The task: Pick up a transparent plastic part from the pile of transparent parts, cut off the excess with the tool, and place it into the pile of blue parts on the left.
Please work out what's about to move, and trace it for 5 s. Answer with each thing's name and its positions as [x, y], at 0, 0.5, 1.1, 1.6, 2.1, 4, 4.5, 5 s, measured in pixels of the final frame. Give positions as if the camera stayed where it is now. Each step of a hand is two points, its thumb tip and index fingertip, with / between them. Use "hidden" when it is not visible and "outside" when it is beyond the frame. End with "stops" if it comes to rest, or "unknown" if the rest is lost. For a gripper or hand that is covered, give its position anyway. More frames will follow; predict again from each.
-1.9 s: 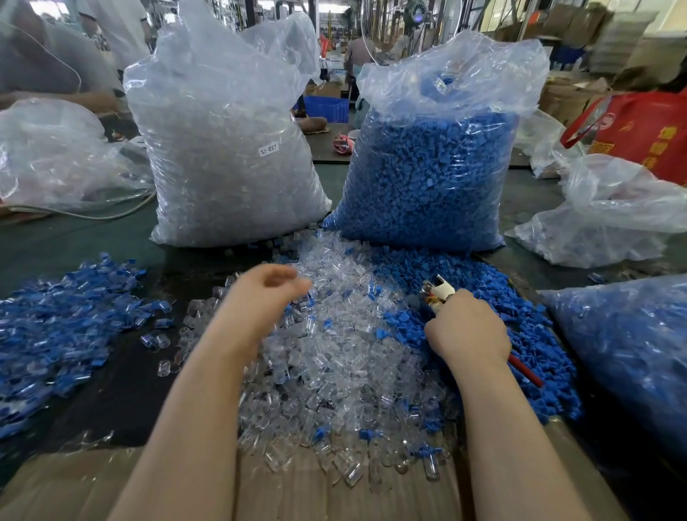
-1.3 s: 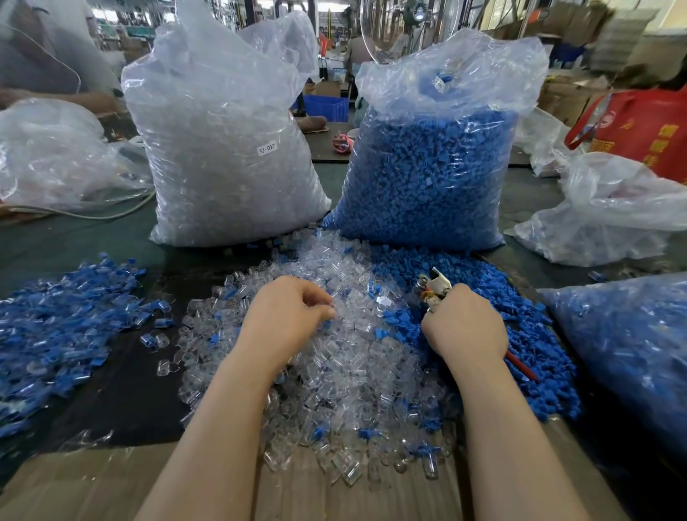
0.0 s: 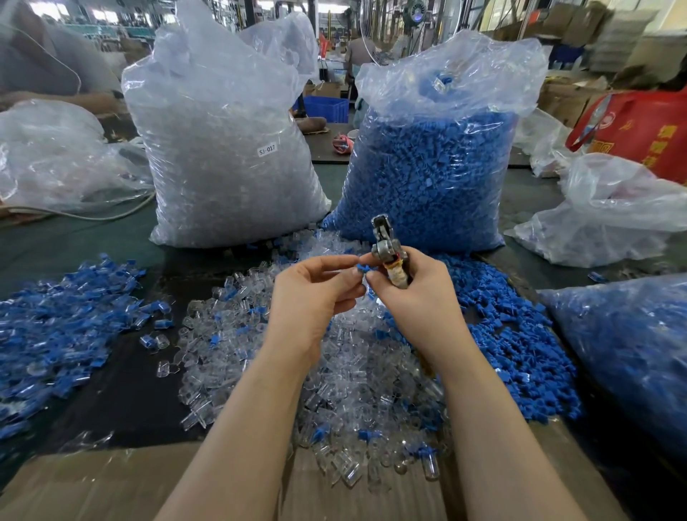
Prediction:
cutting pliers with taped handle: [391, 254] [394, 250] [397, 248] [391, 248] [386, 266] [391, 274] [389, 274] [365, 284]
transparent plastic part with blue insert: [360, 270] [362, 271] [363, 261] [363, 258] [359, 253] hidden hidden hidden
left hand: [361, 271]/[361, 262] [364, 271]/[358, 265] [366, 267]/[361, 264] [364, 264]/[362, 258] [356, 258]/[357, 257] unknown
right hand: [367, 273]/[365, 268] [376, 262]/[382, 268] [372, 257]/[378, 262] [371, 263]/[376, 267] [371, 284]/[377, 284] [384, 290]/[394, 293] [384, 286]/[398, 290] [375, 309]/[377, 287]

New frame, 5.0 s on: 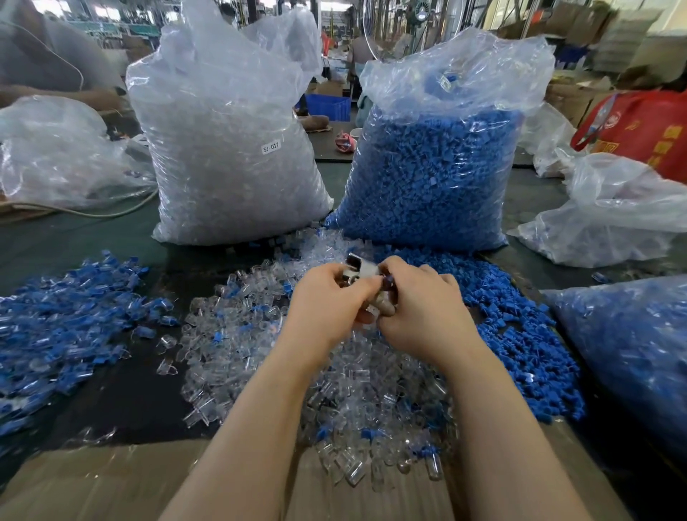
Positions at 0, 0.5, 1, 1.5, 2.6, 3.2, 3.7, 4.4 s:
cutting pliers with taped handle: [369, 283] [458, 264] [425, 290] [402, 274] [377, 246] [406, 235] [403, 234] [390, 231]
transparent plastic part with blue insert: hidden hidden hidden hidden [366, 278] [358, 278] [351, 278] [364, 266]
left hand: [374, 277]/[370, 289] [314, 282]/[279, 272] [330, 301]/[311, 285] [348, 311]/[349, 294] [357, 278]/[373, 271] [369, 317]/[375, 309] [352, 278]/[351, 278] [364, 273]/[360, 269]
right hand: [379, 308]/[382, 285] [460, 302]/[491, 293] [439, 323]/[445, 324] [409, 301]/[411, 300] [365, 283]/[370, 283] [384, 273]/[391, 276] [383, 269]/[385, 274] [372, 264]/[376, 269]

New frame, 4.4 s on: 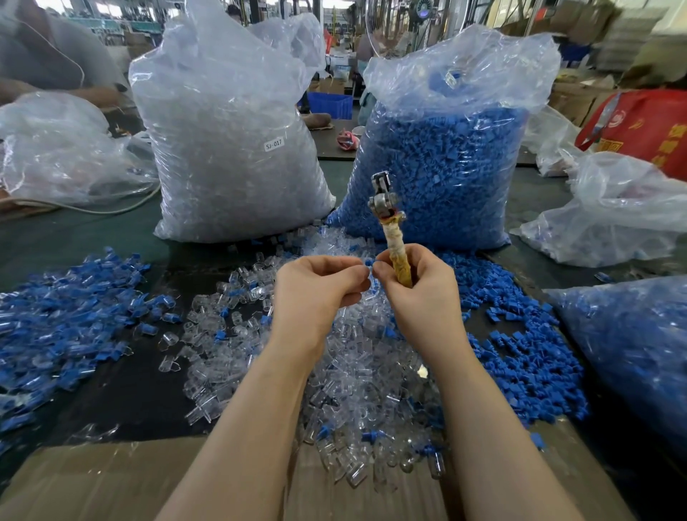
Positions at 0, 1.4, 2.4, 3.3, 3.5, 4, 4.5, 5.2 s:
cutting pliers with taped handle: [392, 229] [371, 269] [365, 268] [423, 274] [416, 283] [414, 287] [420, 285] [420, 229]
transparent plastic part with blue insert: [366, 264] [330, 246] [304, 242] hidden hidden hidden hidden hidden
left hand: [366, 271]/[362, 267] [324, 251]/[328, 248] [298, 247]/[301, 243] [161, 251]/[165, 242] [277, 257]/[283, 254] [327, 295]/[331, 295] [340, 307]/[338, 311] [344, 275]/[341, 267]
right hand: [374, 262]/[378, 267] [374, 317]/[376, 300] [378, 311]/[371, 298] [427, 301]/[438, 311] [428, 314]/[436, 317] [431, 321]/[440, 320] [429, 313]/[443, 318] [397, 260]/[396, 263]

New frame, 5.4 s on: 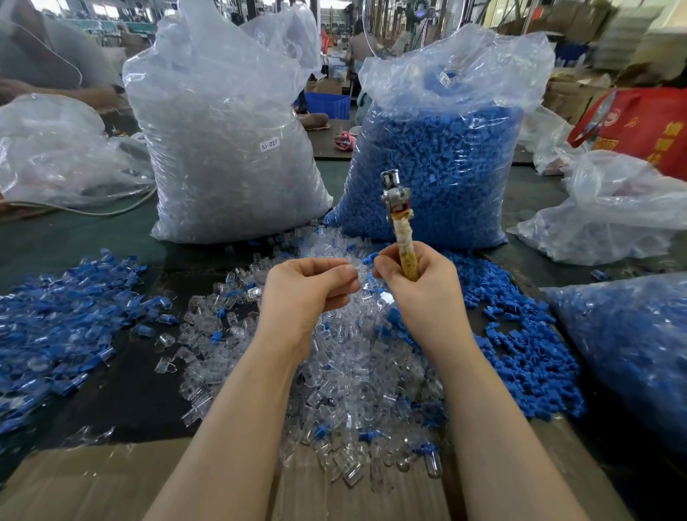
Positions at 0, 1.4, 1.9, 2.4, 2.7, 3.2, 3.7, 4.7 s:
cutting pliers with taped handle: [401, 224] [371, 269] [365, 271] [363, 273] [388, 266] [421, 274] [409, 288] [409, 263]
transparent plastic part with blue insert: [356, 266] [331, 245] [329, 246] [329, 250] [214, 244] hidden hidden hidden
left hand: [354, 270]/[350, 267] [324, 249]/[328, 248] [324, 249]/[326, 246] [324, 252]/[326, 250] [217, 246]/[217, 245] [100, 332]/[104, 297] [304, 294]/[304, 276] [290, 306]/[306, 287]
right hand: [377, 257]/[379, 263] [368, 312]/[370, 300] [372, 318]/[365, 299] [376, 315]/[368, 309] [384, 294]/[394, 292] [429, 301]/[436, 305] [428, 319]/[435, 317] [413, 293]/[420, 289]

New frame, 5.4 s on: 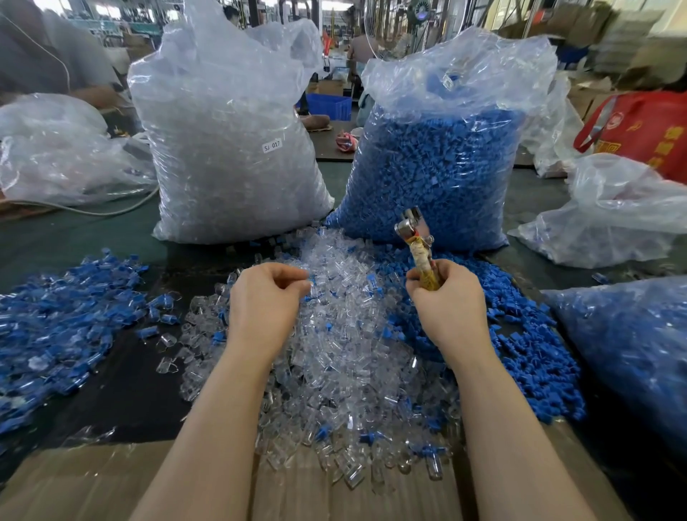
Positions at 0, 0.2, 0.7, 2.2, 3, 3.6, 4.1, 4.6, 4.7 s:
cutting pliers with taped handle: [419, 249] [421, 242] [398, 234] [385, 267] [380, 274] [402, 265] [419, 281] [404, 294] [403, 294]
transparent plastic part with blue insert: [308, 279] [321, 278] [356, 269] [348, 252] [345, 250] hidden hidden hidden hidden
left hand: [309, 278]/[309, 273] [320, 276]/[321, 276] [358, 275]/[351, 267] [345, 256]/[346, 254] [339, 256]/[339, 252] [172, 262]/[172, 264] [116, 279]/[128, 264] [320, 306]/[325, 293] [324, 315]/[329, 296]
right hand: [408, 275]/[408, 276] [406, 269]/[406, 269] [370, 265]/[378, 266] [379, 303]/[377, 298] [389, 310]/[383, 309] [401, 288]/[404, 293] [426, 308]/[432, 313] [421, 322]/[428, 320] [420, 323]/[427, 321]

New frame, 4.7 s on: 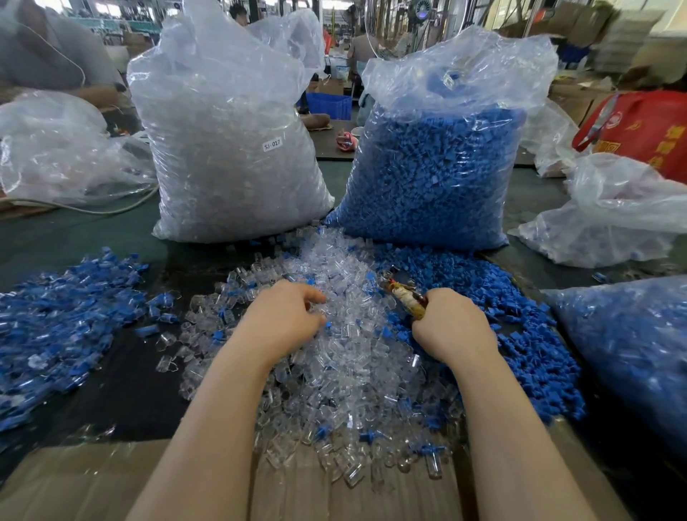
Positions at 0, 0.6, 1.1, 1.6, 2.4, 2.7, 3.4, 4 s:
cutting pliers with taped handle: [404, 293] [412, 250] [396, 243] [389, 246] [407, 235] [398, 235] [396, 259] [381, 275]
transparent plastic part with blue insert: hidden [351, 280] [366, 268] [369, 273] [369, 264] [370, 259] [353, 253] [349, 253]
left hand: [324, 314]/[329, 295] [356, 286]/[338, 280] [368, 273]/[355, 270] [370, 272]/[358, 269] [372, 271]/[366, 266] [371, 269]/[366, 264] [349, 258]/[348, 258] [342, 255]/[345, 255]
right hand: [421, 322]/[428, 320] [395, 281]/[401, 284] [371, 267]/[373, 275] [373, 280]/[366, 275] [375, 264]/[383, 266] [375, 263]/[380, 266] [381, 293]/[381, 292] [382, 310]/[376, 303]

